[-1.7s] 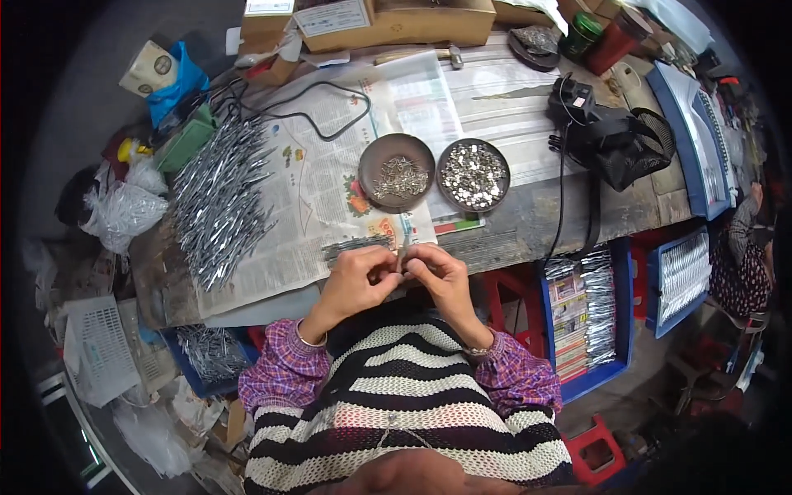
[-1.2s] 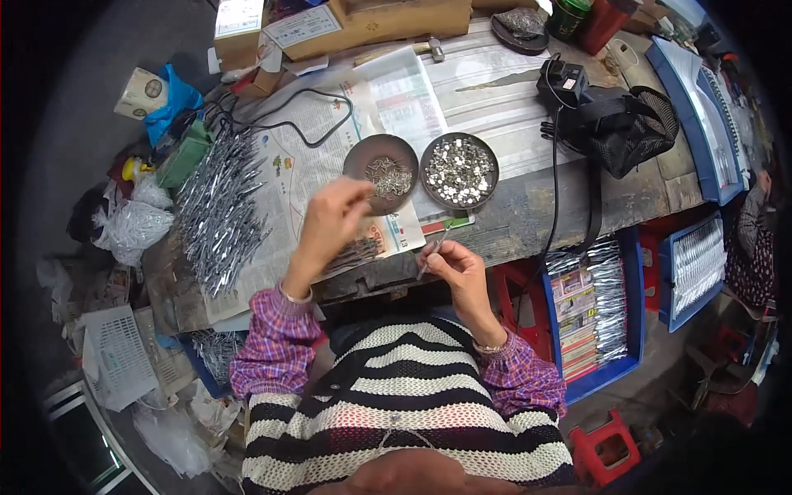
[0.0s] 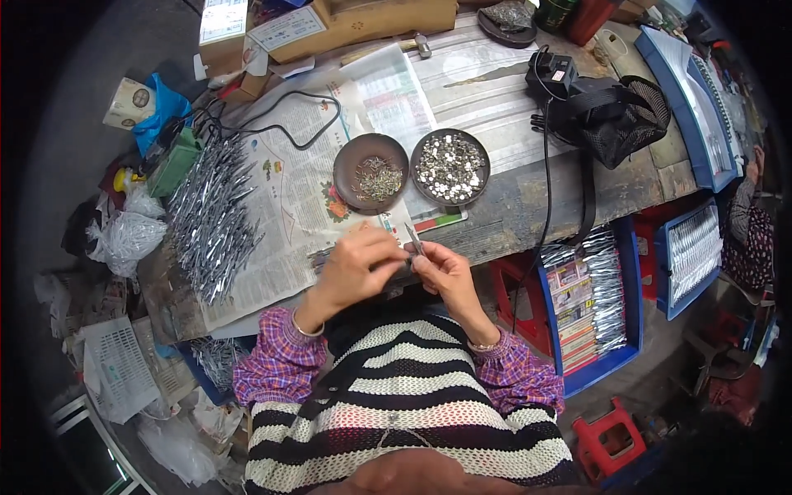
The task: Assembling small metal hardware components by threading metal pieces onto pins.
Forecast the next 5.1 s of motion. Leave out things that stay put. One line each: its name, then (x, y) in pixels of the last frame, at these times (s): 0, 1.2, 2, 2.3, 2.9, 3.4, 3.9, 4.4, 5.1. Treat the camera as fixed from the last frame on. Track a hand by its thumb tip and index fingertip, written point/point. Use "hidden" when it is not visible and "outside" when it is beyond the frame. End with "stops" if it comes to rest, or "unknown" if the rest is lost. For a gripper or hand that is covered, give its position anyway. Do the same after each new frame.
slim metal pen-like piece: (416, 243) (408, 252) (399, 260) (399, 263) (397, 265) (393, 265) (375, 258) (378, 251) (397, 257)
left hand: (397, 261)/(398, 254) (388, 263)/(386, 258) (387, 259)/(380, 248) (390, 263)/(391, 244) (388, 262)/(389, 251) (384, 262)/(387, 258) (367, 259)/(370, 253) (375, 256)/(374, 245) (385, 266)/(391, 251)
right hand: (418, 258)/(407, 248) (414, 265)/(404, 249) (408, 272)/(404, 252) (408, 276)/(401, 257) (404, 277)/(397, 259) (403, 278)/(393, 262) (472, 217)/(463, 196) (461, 212)/(459, 203) (406, 257)/(401, 254)

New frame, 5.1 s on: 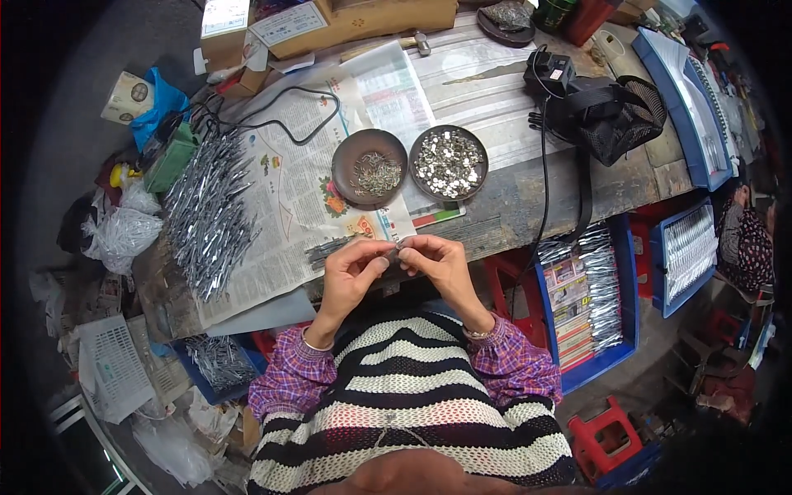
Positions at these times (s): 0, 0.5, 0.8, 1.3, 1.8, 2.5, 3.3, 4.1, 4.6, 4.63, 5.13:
slim metal pen-like piece: (395, 252) (396, 253) (398, 255) (397, 251) (397, 250) (399, 248) (396, 251) (294, 300) (317, 271) (319, 269) (349, 234)
left hand: (383, 261)/(389, 246) (385, 262)/(391, 247) (388, 264)/(395, 252) (388, 262)/(395, 248) (387, 260)/(394, 248) (389, 260)/(395, 248) (387, 262)/(393, 249) (291, 302)/(288, 305) (280, 299)/(279, 299) (285, 293)/(284, 292) (341, 236)/(341, 230)
right hand: (404, 252)/(399, 249) (405, 253)/(402, 251) (404, 256)/(404, 253) (405, 252)/(403, 251) (399, 257)/(401, 253) (415, 241)/(412, 236) (402, 253)/(406, 251) (405, 250)/(403, 252) (401, 253)/(401, 251) stops

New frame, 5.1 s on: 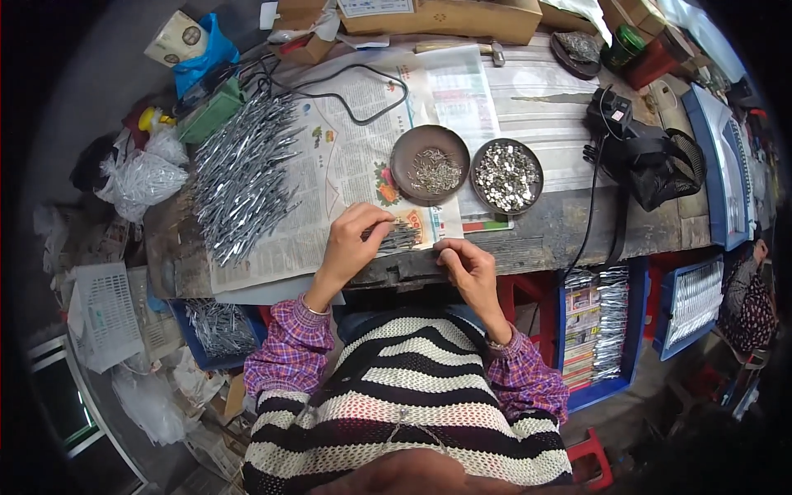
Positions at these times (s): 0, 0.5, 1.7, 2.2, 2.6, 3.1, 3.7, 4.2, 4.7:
slim metal pen-like piece: hidden hidden (413, 257) (451, 244) (458, 247) (445, 242) (443, 246) (441, 246) (445, 251)
left hand: (385, 224)/(386, 219) (306, 218)/(309, 205) (414, 257)/(415, 252) (426, 184)/(430, 175) (423, 181)/(424, 174) (433, 236)/(433, 229) (431, 237)/(429, 231) (428, 239)/(425, 234) (435, 245)/(427, 236)
right hand: (445, 251)/(438, 246) (457, 260)/(452, 259) (422, 270)/(416, 257) (456, 258)/(449, 247) (461, 253)/(450, 240) (451, 256)/(443, 238) (446, 260)/(440, 239) (443, 263)/(440, 239) (449, 266)/(443, 245)

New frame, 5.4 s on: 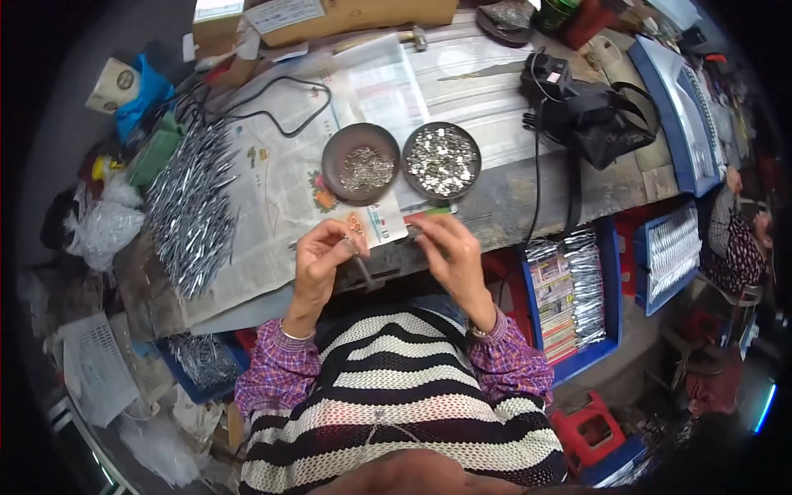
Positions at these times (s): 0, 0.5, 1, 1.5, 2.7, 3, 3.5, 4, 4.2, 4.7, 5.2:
slim metal pen-like piece: (359, 261) (372, 246) (391, 243) (392, 250) (394, 260) (393, 252) stops
left hand: (352, 244)/(354, 238) (371, 247)/(369, 241) (383, 252)/(384, 237) (380, 256)/(385, 244) (383, 264)/(392, 255) (386, 262)/(391, 249) stops
right hand: (424, 239)/(420, 223) (455, 207)/(453, 193) (414, 243)/(415, 238) (399, 250)/(393, 246) (396, 257)/(400, 254) (398, 252)/(400, 250) (397, 250)/(397, 247) (396, 248)/(399, 240) (395, 254)/(398, 247) (396, 254)/(395, 257) (392, 251)/(393, 258)

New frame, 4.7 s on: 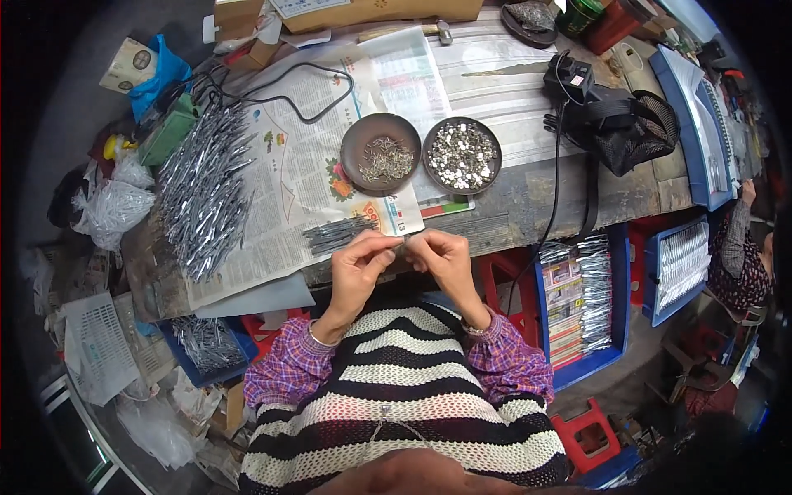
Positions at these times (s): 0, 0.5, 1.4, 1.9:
slim metal pen-like piece: (402, 244) (401, 244) (397, 243) (344, 224)
left hand: (392, 255)/(399, 243) (392, 254)/(399, 241) (390, 252)/(393, 238) (337, 229)/(339, 211)

